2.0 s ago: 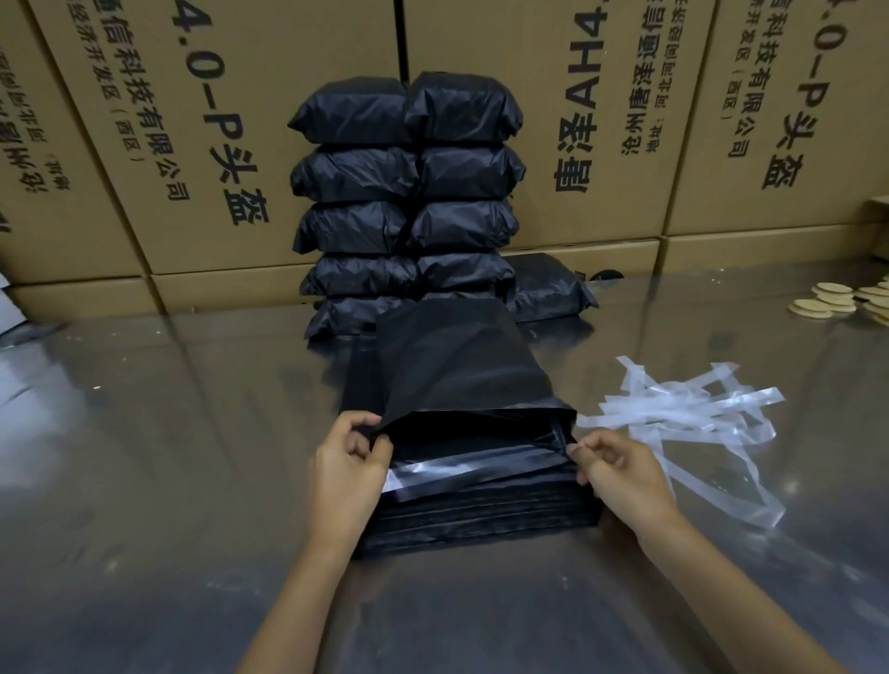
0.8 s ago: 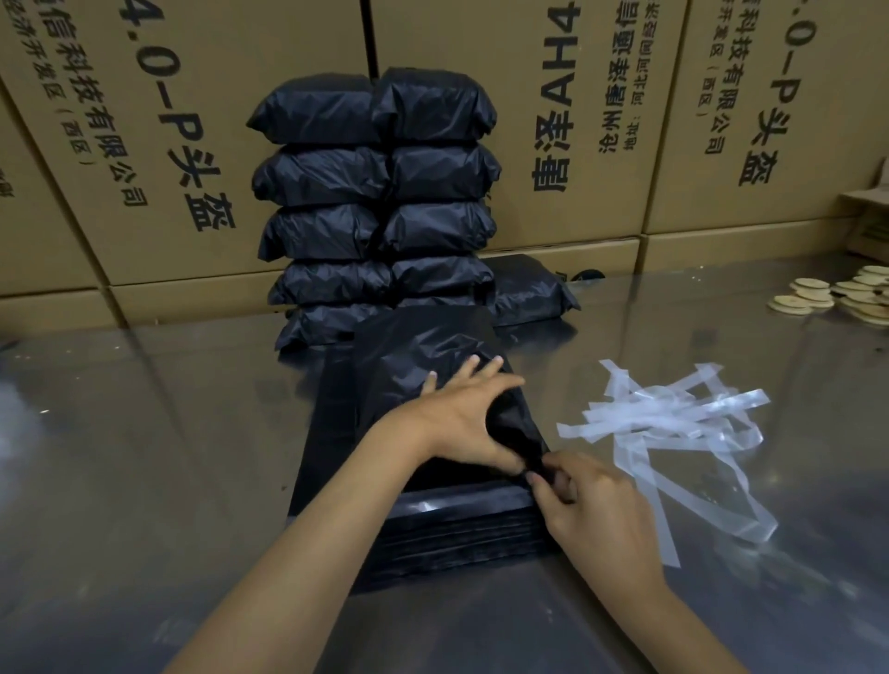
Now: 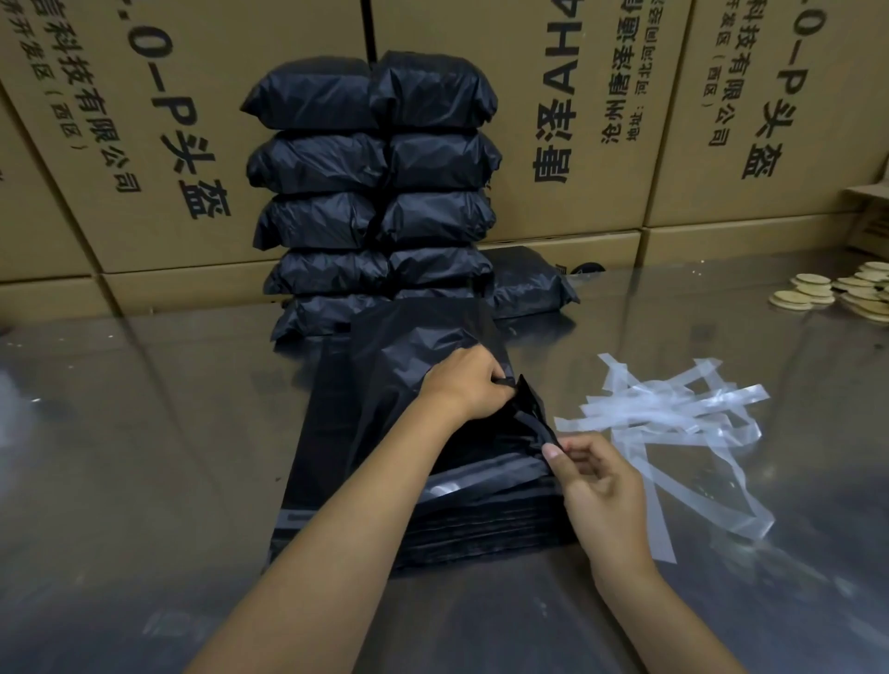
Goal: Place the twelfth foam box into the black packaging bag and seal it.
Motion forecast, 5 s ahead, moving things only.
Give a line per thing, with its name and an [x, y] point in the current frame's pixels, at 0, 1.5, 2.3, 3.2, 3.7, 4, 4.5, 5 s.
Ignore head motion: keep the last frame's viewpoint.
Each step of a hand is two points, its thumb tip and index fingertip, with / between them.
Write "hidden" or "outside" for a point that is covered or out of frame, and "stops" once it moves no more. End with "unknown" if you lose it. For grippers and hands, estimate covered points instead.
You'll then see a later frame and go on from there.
black plastic mailer bag with box inside: [431, 389] [446, 401] [445, 394] [443, 393] [436, 470] [443, 453] [427, 432] [430, 434]
translucent adhesive liner strip: [479, 475] [539, 474] [532, 483] hidden hidden hidden hidden hidden
left hand: [510, 383]/[492, 402] [520, 445]/[540, 409] [496, 421]/[523, 414] [355, 463]/[389, 449] [343, 485]/[375, 476] [356, 443]/[351, 453] [307, 364]/[319, 414] [312, 380]/[324, 407]
right hand: [547, 444]/[549, 452] [586, 429]/[605, 475] [589, 413]/[589, 428] [567, 453]/[556, 445] [584, 606]/[559, 443] [533, 469]/[518, 445] [529, 402]/[521, 429] [511, 367]/[506, 391]

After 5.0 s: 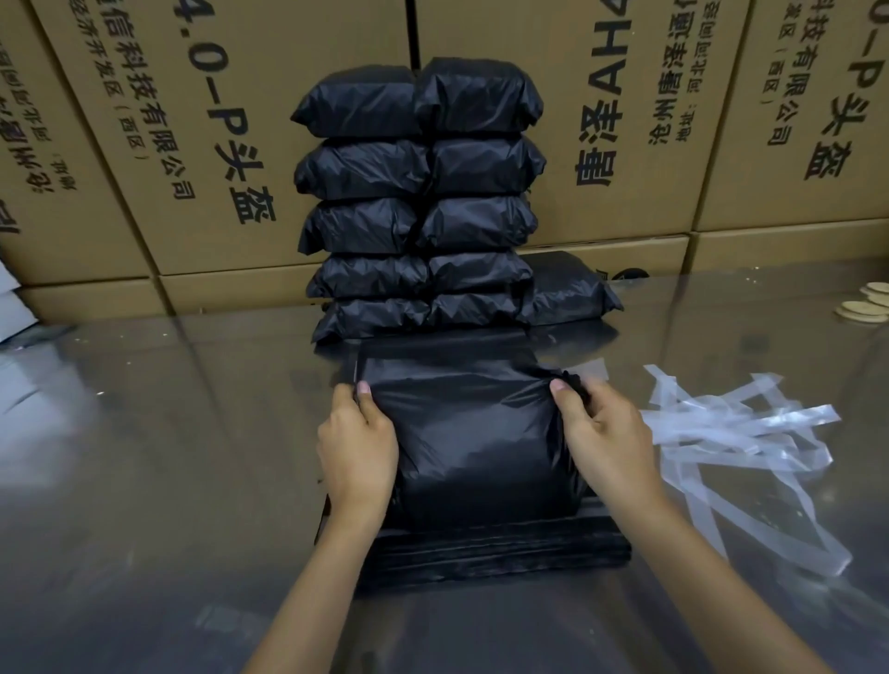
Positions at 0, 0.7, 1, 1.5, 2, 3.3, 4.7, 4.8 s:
black plastic mailer bag with box inside: [472, 445] [482, 449] [486, 449] [487, 455] [482, 452] [492, 518] [488, 448] [480, 446]
left hand: [356, 385]/[366, 413] [391, 427]/[418, 363] [411, 423]/[420, 365] [468, 375]/[456, 338] [447, 344]/[431, 356] [425, 540]/[414, 485] [389, 413]/[386, 426] [384, 427]/[381, 423]
right hand: [557, 379]/[551, 404] [537, 396]/[513, 346] [536, 390]/[495, 364] [457, 358]/[450, 340] [487, 342]/[480, 344] [599, 573]/[577, 472] [526, 352]/[528, 332] [469, 331]/[464, 318]

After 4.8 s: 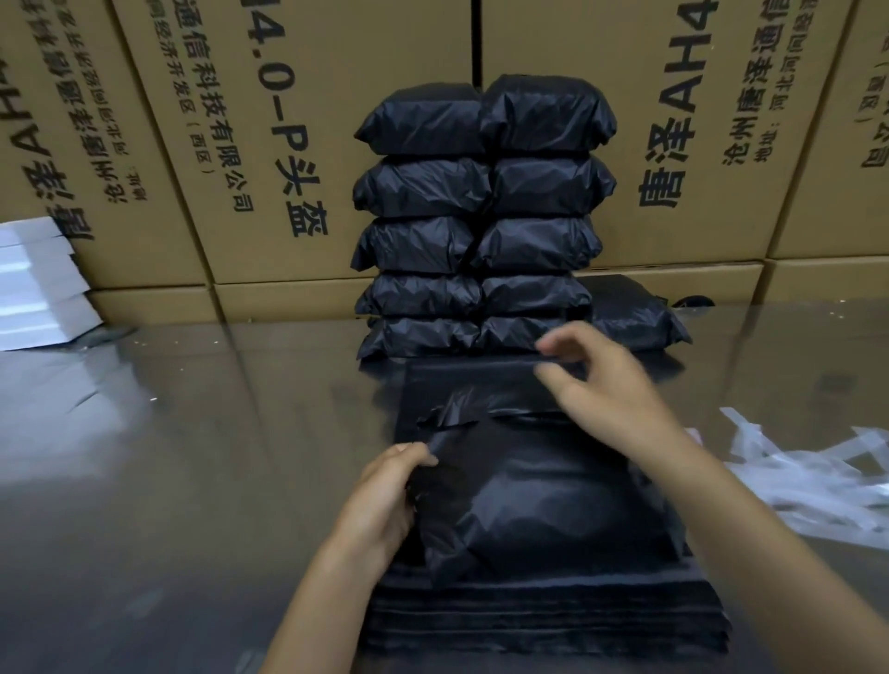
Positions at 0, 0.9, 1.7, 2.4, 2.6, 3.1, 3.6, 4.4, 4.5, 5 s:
translucent adhesive liner strip: hidden [426, 436] [451, 385] [522, 373] [556, 376] [609, 380] [638, 406] [659, 434] [665, 439] [695, 439]
left hand: [437, 462]/[434, 458] [420, 437]/[389, 434] [418, 435]/[412, 412] [442, 429]/[430, 453] [451, 442]/[434, 463] [607, 428]/[594, 418] [598, 409]/[590, 415] [600, 407]/[596, 413] [602, 407]/[596, 411] [627, 412]/[623, 420]
right hand: [537, 366]/[533, 352] [424, 430]/[410, 429] [449, 370]/[446, 375] [542, 336]/[535, 336] [590, 340]/[580, 336] [646, 329]/[645, 323] [649, 367]/[656, 355] [634, 428]/[656, 448] [644, 430]/[672, 439] [726, 431]/[742, 440]

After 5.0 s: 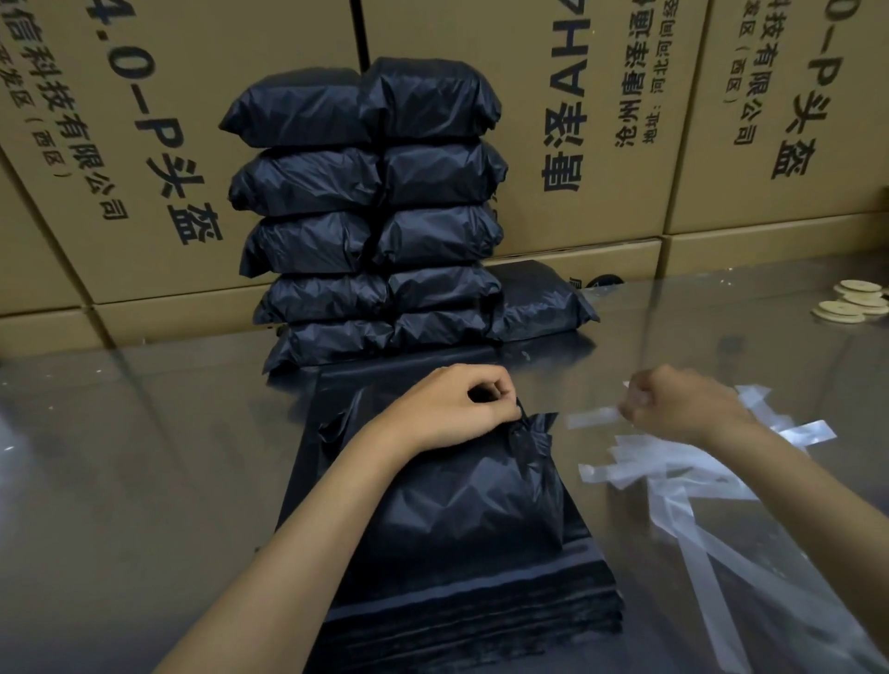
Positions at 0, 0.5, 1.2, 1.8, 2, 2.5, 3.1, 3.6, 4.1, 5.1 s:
black plastic mailer bag with box inside: [451, 484] [455, 483] [437, 490] [444, 486] [446, 487] [446, 492] [441, 494] [503, 441] [579, 400] [528, 267]
left hand: [520, 402]/[516, 410] [516, 397]/[508, 397] [406, 371]/[439, 360] [401, 401]/[367, 377] [398, 403]/[371, 377] [386, 404]/[361, 385] [307, 451]/[323, 478] [456, 429]/[453, 436] [560, 498]/[499, 383] [534, 402]/[521, 385]
right hand: [623, 406]/[638, 413] [497, 402]/[504, 431] [540, 436]/[538, 453] [448, 393]/[475, 363] [451, 394]/[475, 364] [464, 400]/[480, 383] [553, 441]/[531, 483] [556, 436]/[568, 398] [660, 419]/[631, 401] [532, 250]/[517, 300]

